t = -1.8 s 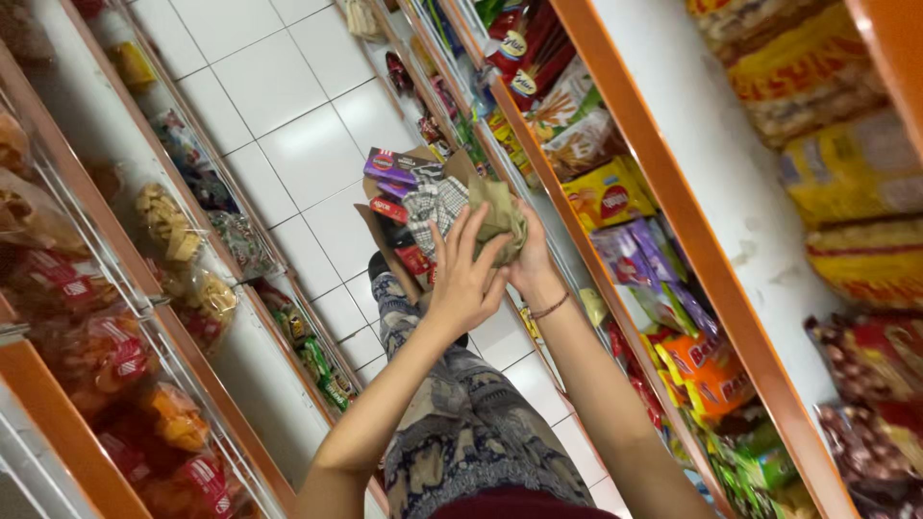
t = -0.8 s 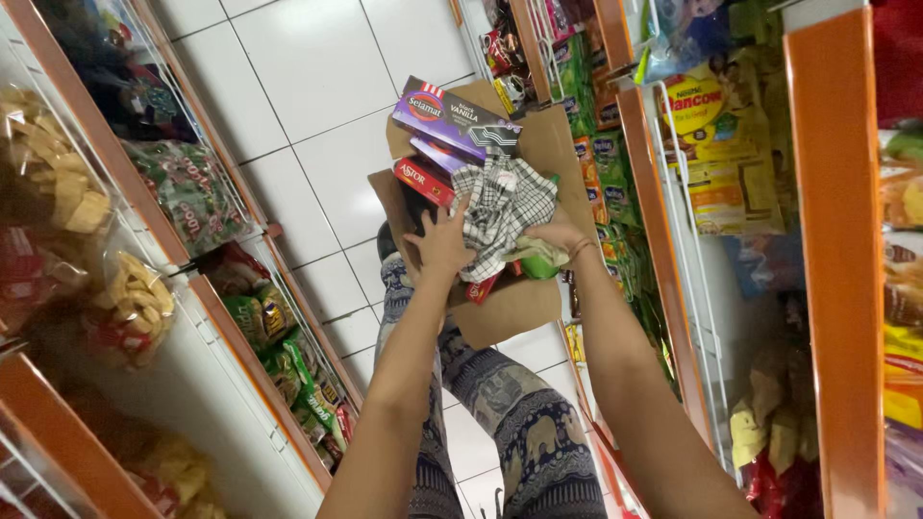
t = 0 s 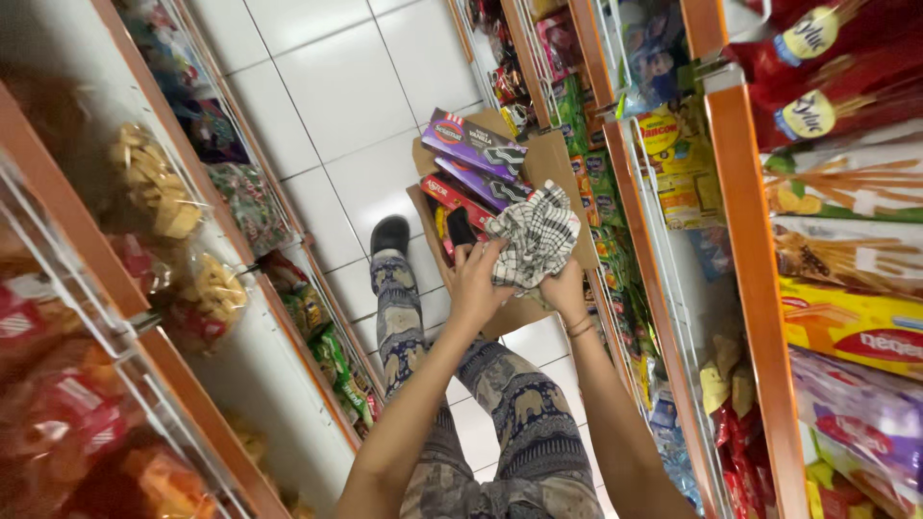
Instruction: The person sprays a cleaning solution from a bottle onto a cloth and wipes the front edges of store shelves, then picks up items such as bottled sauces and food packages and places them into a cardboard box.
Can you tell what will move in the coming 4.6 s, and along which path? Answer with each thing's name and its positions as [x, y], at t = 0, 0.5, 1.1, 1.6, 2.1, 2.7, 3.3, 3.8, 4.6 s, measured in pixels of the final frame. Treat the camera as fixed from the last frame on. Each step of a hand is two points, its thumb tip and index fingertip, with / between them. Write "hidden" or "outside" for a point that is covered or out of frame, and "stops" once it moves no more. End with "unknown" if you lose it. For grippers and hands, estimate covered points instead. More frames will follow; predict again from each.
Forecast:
olive green cloth: [537, 296] [507, 191] outside outside hidden hidden hidden hidden hidden
black and white checkered cloth: [534, 238] [510, 227] hidden hidden hidden hidden hidden hidden hidden
black handheld barcode scanner: [460, 228] [378, 149] hidden hidden hidden hidden hidden hidden hidden
left hand: [511, 293]/[506, 243] [461, 257]/[455, 182] outside unknown
right hand: [543, 268]/[540, 253] [502, 216]/[512, 187] outside outside unknown

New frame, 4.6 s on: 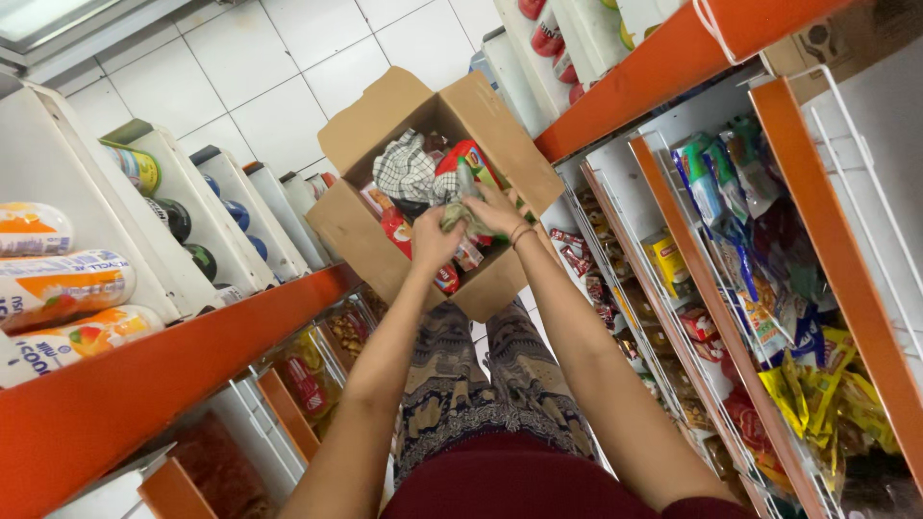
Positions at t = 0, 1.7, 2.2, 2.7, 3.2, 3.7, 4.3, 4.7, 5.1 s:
green spray bottle: [475, 183] [598, 226] stops

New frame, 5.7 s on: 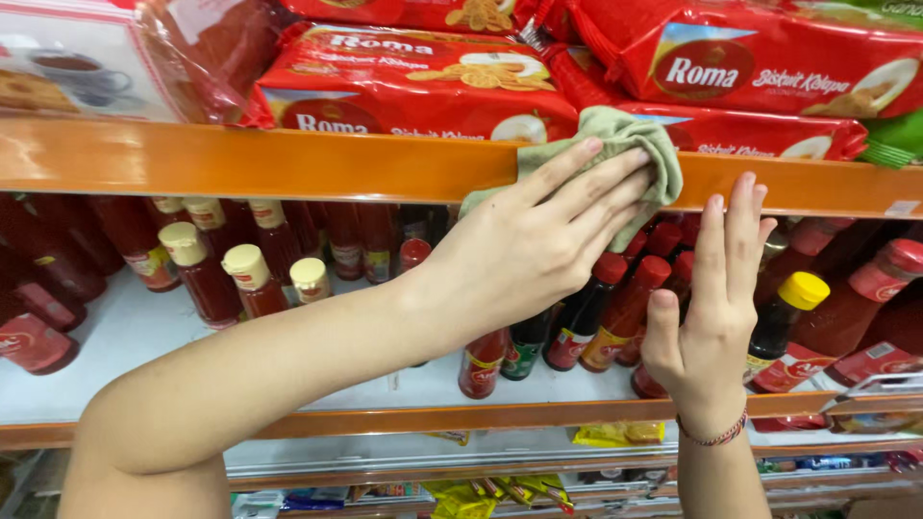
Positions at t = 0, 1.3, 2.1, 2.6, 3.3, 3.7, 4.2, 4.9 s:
olive green cloth: [613, 166] hidden outside outside stops
left hand: [586, 240]/[642, 177] outside outside outside outside outside outside outside
right hand: [657, 276]/[718, 193] outside/[199, 449] outside outside outside outside outside outside

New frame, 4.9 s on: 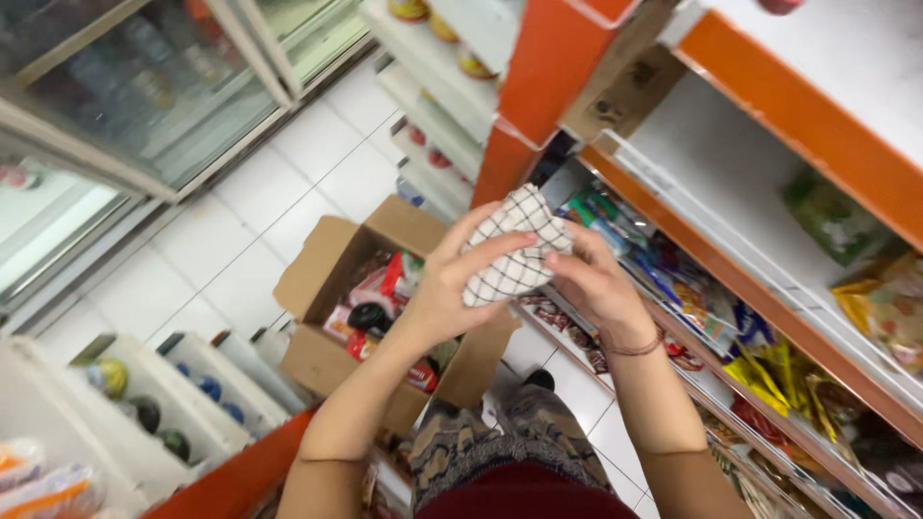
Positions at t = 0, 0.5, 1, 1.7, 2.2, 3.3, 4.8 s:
left hand: [509, 289]/[530, 231] outside outside outside outside outside outside
right hand: [546, 257]/[527, 219] outside outside unknown

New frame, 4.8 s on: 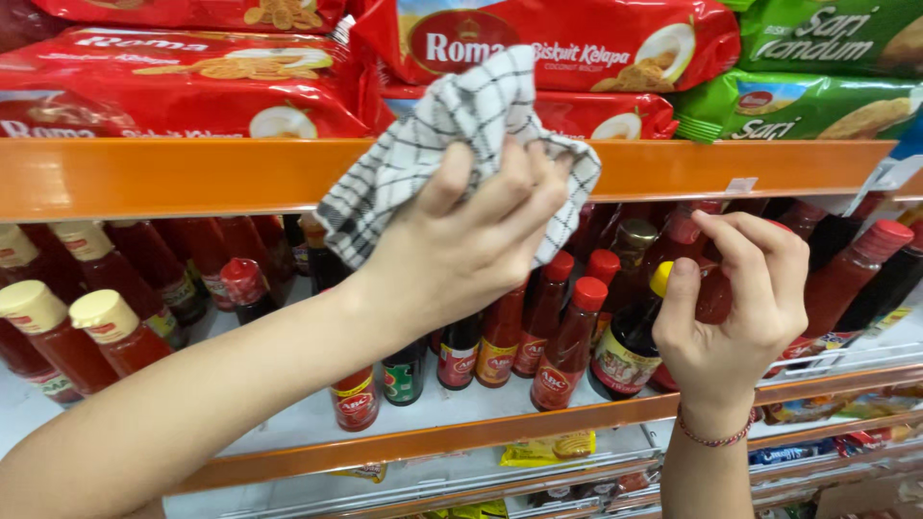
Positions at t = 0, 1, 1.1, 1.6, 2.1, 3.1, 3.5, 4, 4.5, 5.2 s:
black and white checkered cloth: [461, 159] [572, 154] [520, 155] [294, 120] [351, 121] outside outside outside outside outside
left hand: [516, 210]/[522, 161] [604, 206]/[603, 153] [554, 201]/[556, 144] [364, 192]/[367, 99] [446, 186]/[439, 139] [197, 485]/[179, 476] [170, 463]/[167, 456] outside/[3, 509] outside outside
right hand: [692, 257]/[703, 223] [699, 255]/[716, 194] [673, 256]/[689, 194] [552, 195]/[565, 118] [551, 193]/[570, 141] [340, 476]/[320, 489] [234, 494]/[201, 483] [161, 504]/[139, 460] outside outside

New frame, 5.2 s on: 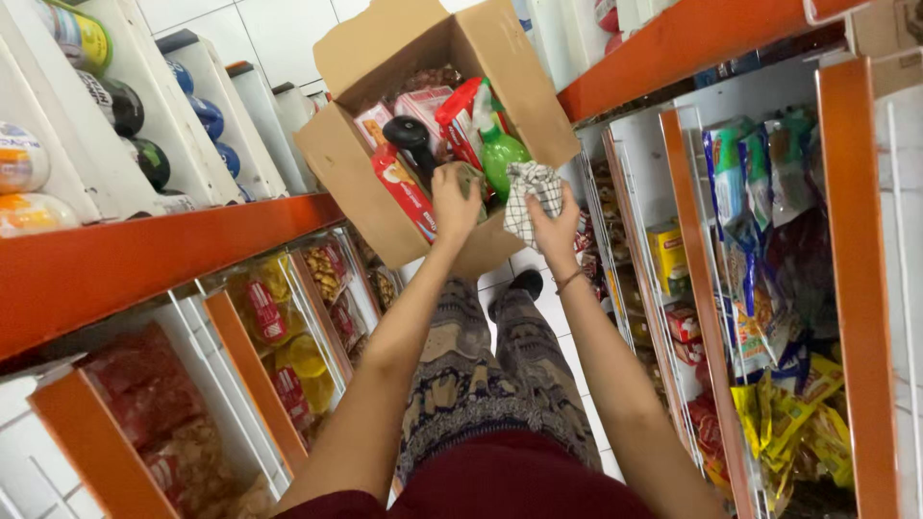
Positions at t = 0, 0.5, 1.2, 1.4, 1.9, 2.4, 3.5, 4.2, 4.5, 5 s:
olive green cloth: [464, 180] [442, 297] stops
black and white checkered cloth: [532, 199] [515, 207] [456, 247] stops
green spray bottle: [500, 151] [487, 152] [481, 185] [567, 216] [735, 326] [770, 491] outside outside outside [651, 372]
left hand: [476, 176]/[460, 160] [496, 153]/[477, 152] [511, 188]/[474, 171] [607, 229]/[576, 185] [896, 366]/outside outside outside outside outside [736, 362]/[736, 334]
right hand: [528, 194]/[540, 178] [510, 205]/[526, 191] [499, 203]/[505, 155] [528, 269]/[570, 194] [636, 340]/[682, 297] [665, 469]/[689, 413] outside outside [623, 509]/[653, 446] [604, 380]/[628, 321]

